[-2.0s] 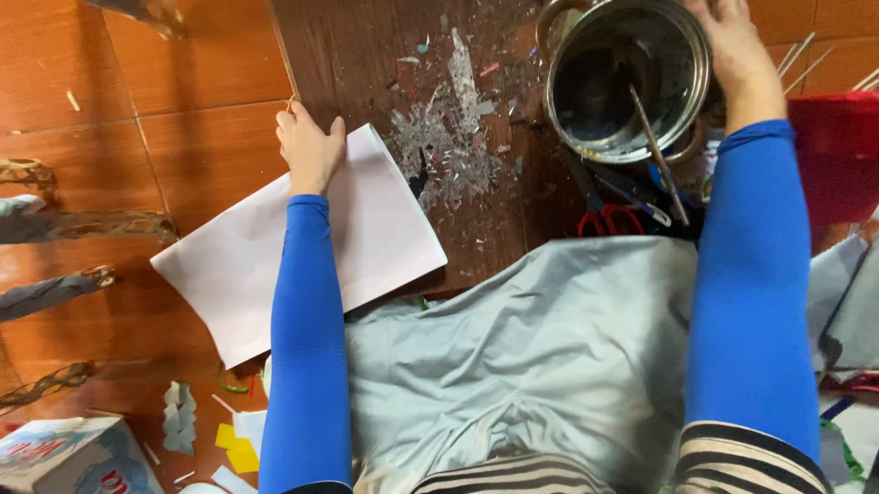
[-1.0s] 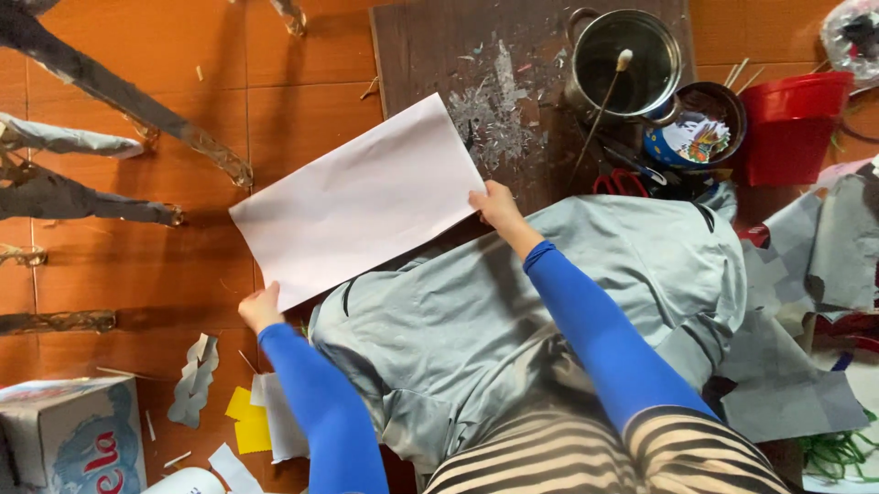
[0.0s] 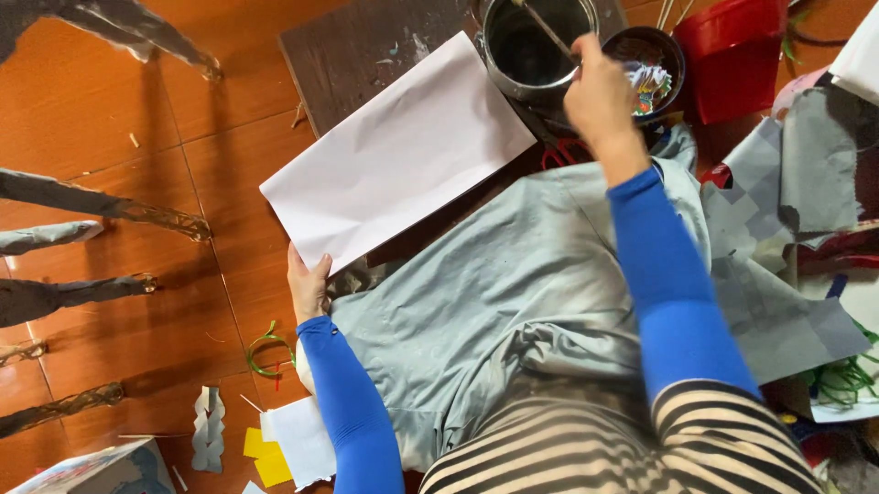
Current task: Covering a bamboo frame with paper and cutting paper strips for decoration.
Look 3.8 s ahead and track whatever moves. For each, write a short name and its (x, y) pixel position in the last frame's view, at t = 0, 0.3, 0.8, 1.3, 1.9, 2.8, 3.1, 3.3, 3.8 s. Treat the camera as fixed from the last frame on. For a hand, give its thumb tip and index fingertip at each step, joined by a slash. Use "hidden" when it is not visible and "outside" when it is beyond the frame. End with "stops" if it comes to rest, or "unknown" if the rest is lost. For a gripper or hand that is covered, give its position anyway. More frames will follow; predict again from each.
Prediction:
folded pale pink paper sheet: (398, 155) (399, 161) (389, 188) (388, 191) (387, 174) (411, 156) stops
black-handled pinking shears: hidden hidden hidden (445, 175) (436, 186) (384, 283) (385, 282) (384, 281) (378, 265)
wooden glue brush: (549, 30) (553, 86) stops
left hand: (329, 257)/(305, 231) (333, 262)/(309, 235) (326, 263)/(301, 243) (336, 262)/(315, 245) (338, 252)/(318, 241) (366, 245)/(340, 229) (368, 244)/(340, 229) (367, 244)/(340, 228) (360, 235)/(337, 223)
right hand: (585, 79)/(578, 54) (550, 113)/(553, 118) (569, 134)/(569, 129) (458, 182)/(451, 165) (462, 211)/(449, 179) (377, 277)/(386, 294) (374, 288)/(387, 295) (376, 295)/(390, 299) (365, 274)/(379, 281)

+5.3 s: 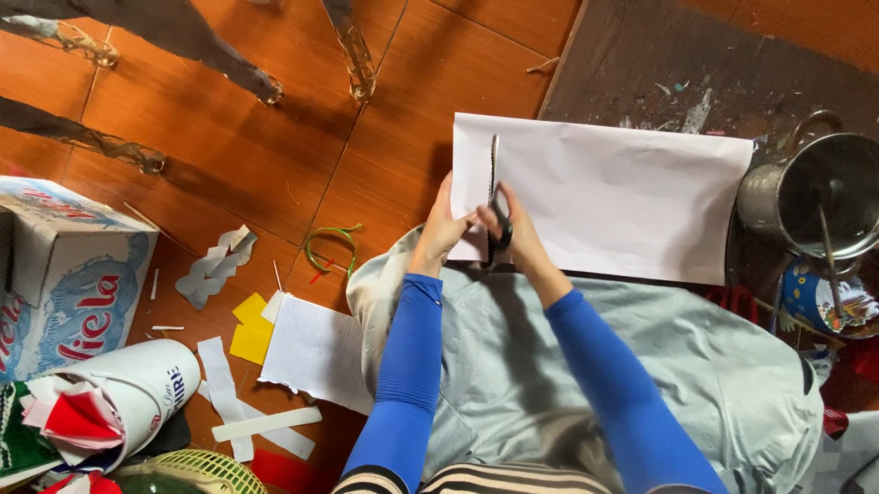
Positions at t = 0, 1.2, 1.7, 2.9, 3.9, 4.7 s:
folded pale pink paper sheet: (597, 199) (619, 206) (632, 209) (640, 202) (618, 215) (622, 210)
black-handled pinking shears: (494, 203) (569, 289) (557, 350) (542, 299) (540, 271) (535, 229)
pale pink zigzag-edged paper strip: hidden (443, 186) (402, 204) stops
left hand: (477, 217)/(462, 166) (449, 206)/(421, 164) (502, 230)/(469, 204) (523, 244)/(506, 196) (516, 227)/(493, 179) (513, 225)/(495, 173)
right hand: (480, 205)/(491, 192) (564, 313)/(571, 264) (563, 366)/(558, 322) (531, 314)/(538, 274) (533, 283)/(535, 250) (515, 239)/(529, 204)

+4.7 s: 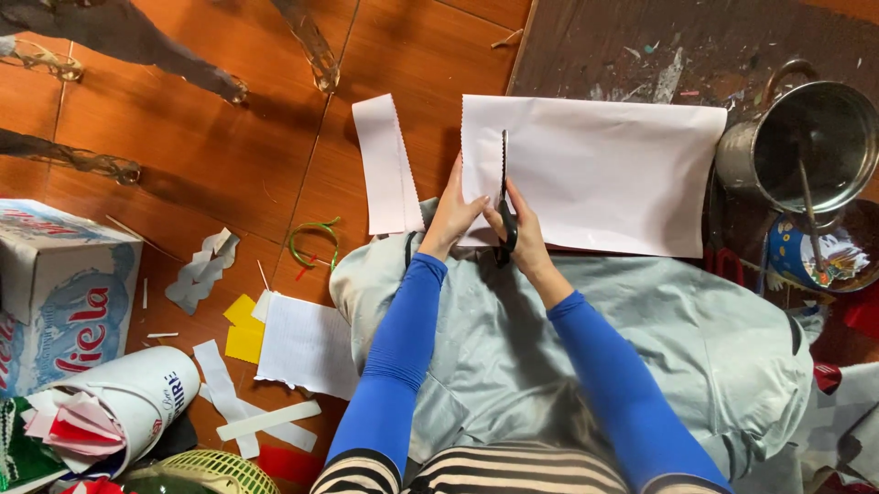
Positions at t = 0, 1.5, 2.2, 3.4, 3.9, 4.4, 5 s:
folded pale pink paper sheet: (588, 176) (596, 193) (596, 193) (614, 192) (613, 194) (623, 199) (607, 196)
black-handled pinking shears: (505, 200) (509, 223) (594, 301) (607, 305) (592, 327) (547, 296) (540, 301)
left hand: (487, 199)/(466, 148) (412, 186)/(378, 151) (480, 202)/(472, 206) (516, 222)/(504, 229) (520, 233)/(504, 205) (523, 236)/(514, 193) (517, 226)/(492, 188)
right hand: (485, 210)/(499, 176) (501, 245)/(504, 196) (577, 312)/(590, 282) (589, 316)/(611, 282) (586, 345)/(588, 300) (544, 306)/(543, 273) (530, 316)/(539, 277)

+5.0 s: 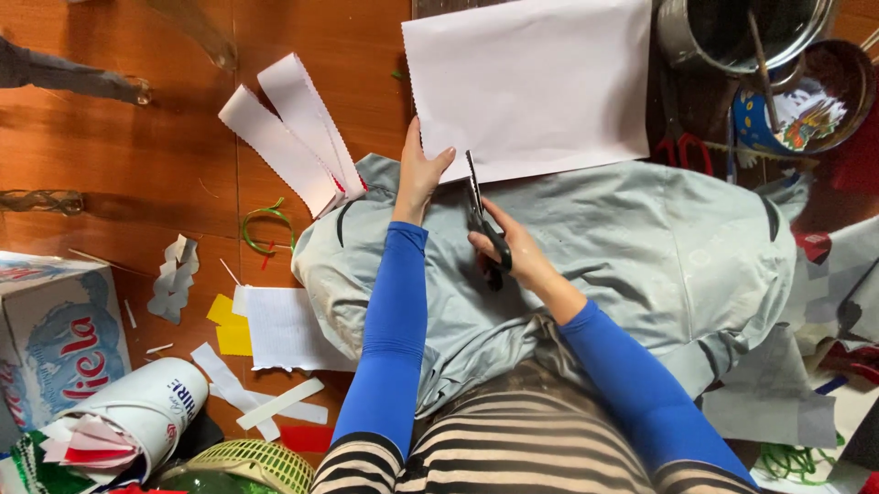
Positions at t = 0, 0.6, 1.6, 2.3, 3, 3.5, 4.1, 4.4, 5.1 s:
folded pale pink paper sheet: (529, 89) (530, 93) (530, 91) (536, 82) (543, 84) (559, 110) (559, 110) (552, 127) (537, 134)
black-handled pinking shears: (482, 220) (476, 203) (465, 143) (466, 97) (458, 72) (508, 166) (564, 254) (548, 257) (531, 284)
pale pink zigzag-edged paper strip: hidden hidden hidden hidden (434, 92) (291, 118) (283, 185) stops
left hand: (454, 148)/(423, 114) (458, 153)/(427, 113) (451, 148)/(435, 112) (447, 149)/(427, 100) (448, 148)/(437, 103) (331, 155)/(285, 120) (454, 173)/(443, 166) (476, 175)/(459, 179) (472, 193)/(461, 175)
right hand: (471, 235)/(480, 196) (462, 219)/(473, 179) (446, 151)/(459, 115) (446, 113)/(461, 71) (434, 93)/(456, 47) (497, 188)/(502, 135) (555, 271)/(567, 223) (534, 278)/(546, 232) (535, 305)/(527, 256)

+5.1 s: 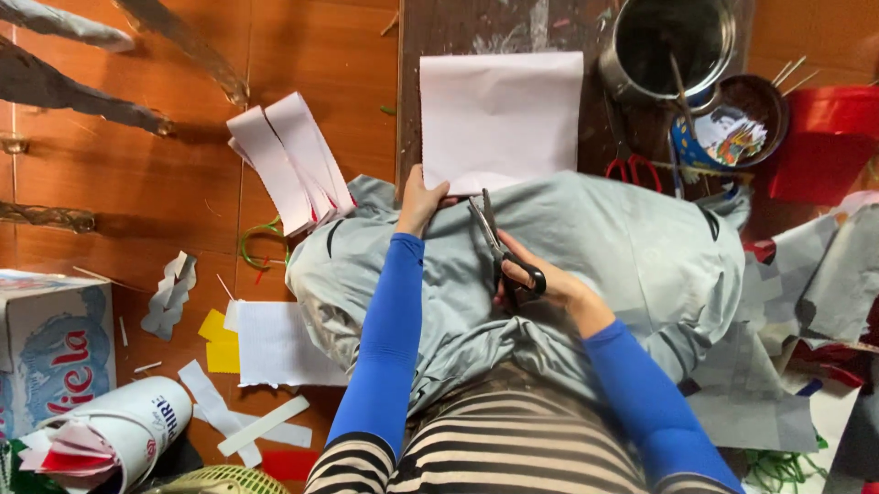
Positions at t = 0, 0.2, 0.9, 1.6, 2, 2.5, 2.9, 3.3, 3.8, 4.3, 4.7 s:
folded pale pink paper sheet: (500, 122) (501, 115) (506, 118) (507, 118) (512, 123) (517, 118) (516, 122) (514, 130) (511, 126) (529, 152) (529, 152)
black-handled pinking shears: (499, 251) (489, 246) (472, 224) (473, 208) (475, 193) (476, 157) (479, 132) (477, 139) (476, 120) (493, 158) (581, 248)
pale pink zigzag-edged paper strip: hidden hidden hidden hidden hidden hidden hidden hidden (451, 133) (319, 124) (288, 192)
left hand: (448, 182)/(438, 168) (453, 179)/(440, 164) (459, 181)/(446, 161) (456, 164)/(432, 140) (459, 175)/(444, 144) (459, 176)/(445, 142) (460, 185)/(448, 145) (459, 182)/(446, 145) (455, 176)/(442, 141) (346, 172)/(313, 145) (437, 202)/(425, 184)
right hand: (501, 267)/(496, 229) (493, 252)/(485, 229) (458, 230)/(467, 201) (458, 216)/(471, 184) (458, 202)/(472, 169) (459, 169)/(468, 141) (460, 150)/(472, 119) (459, 147)/(476, 115) (456, 126)/(475, 97) (483, 165)/(491, 133) (571, 255)/(578, 222)

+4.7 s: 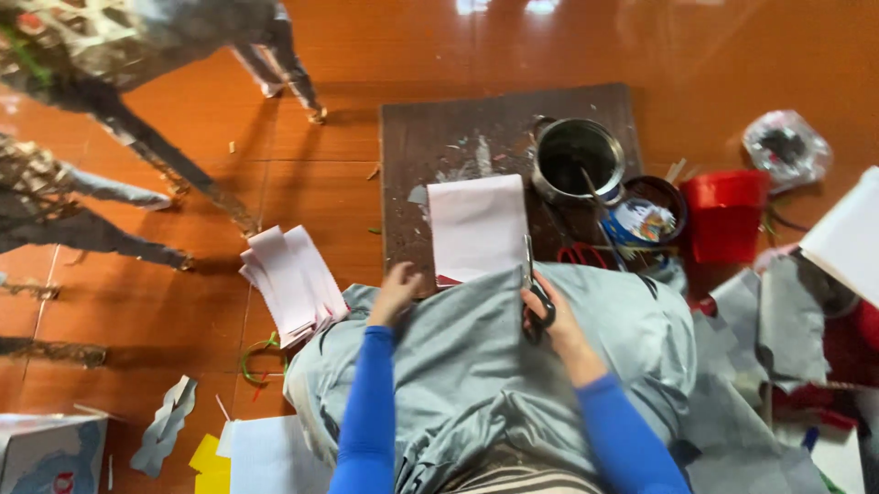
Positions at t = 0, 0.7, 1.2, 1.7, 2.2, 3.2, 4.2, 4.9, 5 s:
folded pale pink paper sheet: (478, 229) (476, 234) (458, 215) (462, 215) (459, 214) (461, 232) (459, 223) (465, 221) (468, 221)
black-handled pinking shears: (532, 288) (521, 296) (495, 322) (474, 302) (470, 302) (461, 278) (448, 229) (446, 220) (444, 220)
left hand: (415, 274)/(405, 263) (449, 265)/(444, 270) (442, 263)/(440, 256) (452, 269)/(440, 254) (445, 263)/(420, 243) (444, 268)/(418, 239) (436, 265)/(420, 232) stops
right hand: (523, 293)/(527, 270) (509, 301)/(518, 275) (495, 340)/(494, 303) (466, 311)/(471, 287) (458, 314)/(468, 282) (447, 289)/(457, 262) (432, 239)/(443, 215) (429, 236)/(442, 207) (427, 236)/(441, 206)

